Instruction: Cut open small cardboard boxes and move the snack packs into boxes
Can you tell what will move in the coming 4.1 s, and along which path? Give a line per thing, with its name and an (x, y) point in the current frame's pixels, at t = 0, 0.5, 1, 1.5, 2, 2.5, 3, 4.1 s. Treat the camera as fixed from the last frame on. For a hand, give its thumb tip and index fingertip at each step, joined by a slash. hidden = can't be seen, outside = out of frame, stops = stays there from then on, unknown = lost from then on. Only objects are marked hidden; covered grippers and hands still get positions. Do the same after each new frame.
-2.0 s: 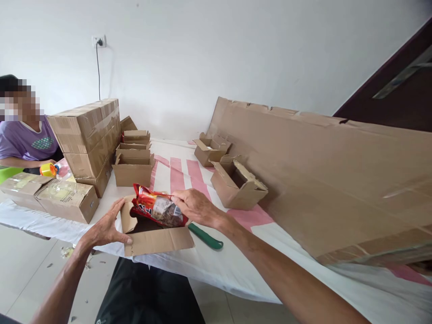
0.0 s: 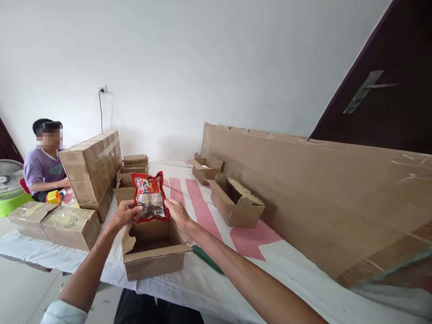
red snack pack: (150, 197) (147, 190) (133, 186) (137, 201) (133, 199) (135, 191) stops
green utility knife: (206, 258) (206, 258) (206, 258) (209, 254) (212, 249) (206, 249) (207, 250) (209, 259)
left hand: (145, 208)/(145, 208) (143, 200)/(143, 199) (120, 192)/(121, 192) (125, 199)/(129, 198) (134, 207)/(138, 199) (134, 195)/(138, 191) (133, 192)/(138, 185) (133, 241)/(125, 216)
right hand: (162, 199)/(165, 208) (160, 190)/(160, 201) (170, 227)/(163, 221) (181, 218)/(172, 214) (191, 233)/(188, 234) (197, 240)/(193, 240) (197, 241)/(193, 240) (213, 262)/(213, 259)

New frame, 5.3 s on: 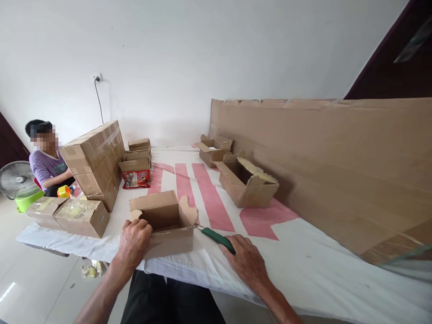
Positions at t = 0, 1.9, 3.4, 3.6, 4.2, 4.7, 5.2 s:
small brown cardboard box: (163, 226) (139, 174) (137, 179) stops
green utility knife: (217, 238) (219, 236) (221, 236) (201, 222) (177, 218) (175, 219) (154, 215)
small cardboard box with wide yellowish tape: (82, 216) (82, 216) (142, 226) (143, 226) (150, 231) (150, 231) (153, 233)
left hand: (146, 233)/(149, 234) (146, 185)/(143, 190) (113, 215)/(115, 208) (116, 219)/(121, 215) (120, 230)/(123, 226) (122, 231)/(122, 229) (129, 237)/(134, 224)
right hand: (223, 243)/(224, 241) (225, 241)/(226, 238) (224, 241)/(226, 239) (205, 229)/(202, 231) (180, 225)/(179, 225) (179, 227)/(179, 227) (162, 215)/(158, 217)

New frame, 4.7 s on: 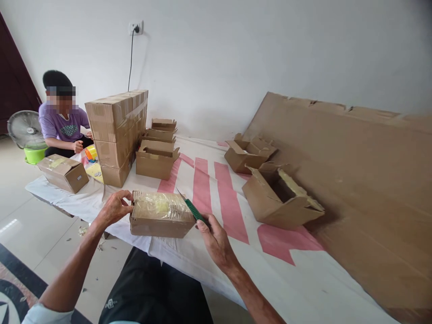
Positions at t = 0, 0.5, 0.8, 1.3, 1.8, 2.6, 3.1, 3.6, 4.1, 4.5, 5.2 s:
green utility knife: (194, 211) (176, 201) (160, 201) (155, 199) (164, 197) (235, 208) (228, 234) (251, 247) stops
small cardboard box with wide yellowish tape: (161, 214) (163, 217) (162, 218) (162, 217) (164, 218) (173, 218) (175, 215) (182, 219) (176, 219) (179, 223) (178, 223)
white Super Meal snack packs: hidden hidden hidden hidden hidden hidden hidden (183, 220) (183, 220) (183, 220) (174, 221)
left hand: (133, 208)/(133, 205) (141, 216)/(147, 204) (141, 216)/(147, 206) (141, 216)/(146, 207) (137, 213)/(143, 206) (143, 212)/(149, 206) (147, 213)/(154, 191) (150, 229)/(151, 187) (150, 229)/(151, 191) (147, 238)/(157, 198) (148, 238)/(156, 197)
right hand: (198, 220)/(195, 219) (188, 204)/(179, 204) (174, 201)/(168, 207) (167, 198)/(168, 207) (173, 194)/(188, 205) (238, 206)/(245, 217) (227, 239)/(224, 238) (207, 218)/(199, 217) (179, 216)/(186, 218) (204, 220)/(207, 220) (187, 220)/(187, 225)

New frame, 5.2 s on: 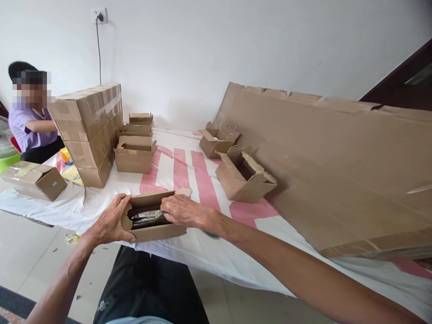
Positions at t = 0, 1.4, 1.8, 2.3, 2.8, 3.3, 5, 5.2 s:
white Super Meal snack packs: (149, 218) (145, 164) (134, 160) (140, 152) (139, 160) (139, 159) (134, 158) (134, 160)
left hand: (132, 237)/(135, 195) (150, 193)/(137, 163) (124, 176)/(122, 162) (127, 165)/(126, 154) unknown
right hand: (168, 212)/(168, 217) (147, 157)/(152, 170) (159, 157)/(154, 148) (157, 163)/(153, 154) (152, 167)/(151, 163) (152, 164)/(152, 159) (195, 201)/(190, 202) (195, 205)/(192, 204)

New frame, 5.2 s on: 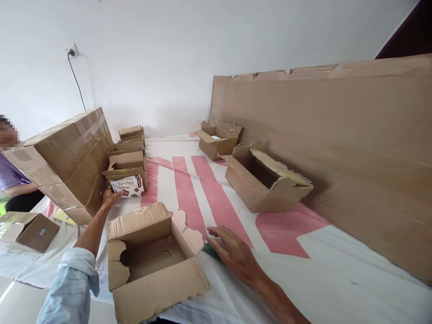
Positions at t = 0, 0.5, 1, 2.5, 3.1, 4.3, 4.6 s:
green utility knife: (211, 250) (218, 254) (224, 249) (226, 252) (229, 246) (251, 318) (251, 318)
small cardboard box with wide yellowish tape: (154, 261) (154, 261) (152, 258) (119, 201) stops
white Super Meal snack packs: (127, 186) (125, 188) (124, 195) hidden hidden hidden hidden
small taped cardboard box with white label: (28, 231) (28, 231) (28, 231) hidden (130, 244) (163, 254) (165, 256)
left hand: (125, 192)/(121, 189) (119, 193)/(112, 192) (157, 284)/(152, 245) unknown
right hand: (208, 237)/(205, 233) (221, 260)/(216, 251) (227, 256)/(226, 254) (227, 256)/(226, 252) (233, 252)/(231, 249) (188, 270)/(181, 246) (191, 269)/(183, 244)

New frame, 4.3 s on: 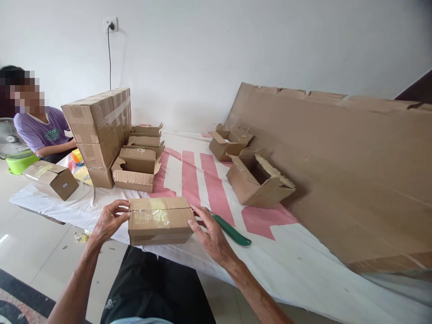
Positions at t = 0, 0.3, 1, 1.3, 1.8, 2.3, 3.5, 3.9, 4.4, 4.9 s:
green utility knife: (231, 231) (231, 231) (231, 231) (231, 231) (230, 209) (158, 207) hidden (214, 224) (230, 244) (230, 244)
left hand: (133, 214)/(130, 209) (134, 215)/(133, 211) (136, 216)/(137, 214) (136, 213)/(138, 211) (141, 218)/(140, 215) (140, 221)/(142, 216) (136, 218)/(139, 210) (140, 222)/(139, 197) (141, 242)/(137, 193) (147, 220)/(139, 193)
right hand: (190, 218)/(186, 205) (192, 218)/(188, 204) (191, 220)/(188, 206) (205, 218)/(202, 208) (231, 214)/(225, 211) (167, 206)/(163, 211) unknown

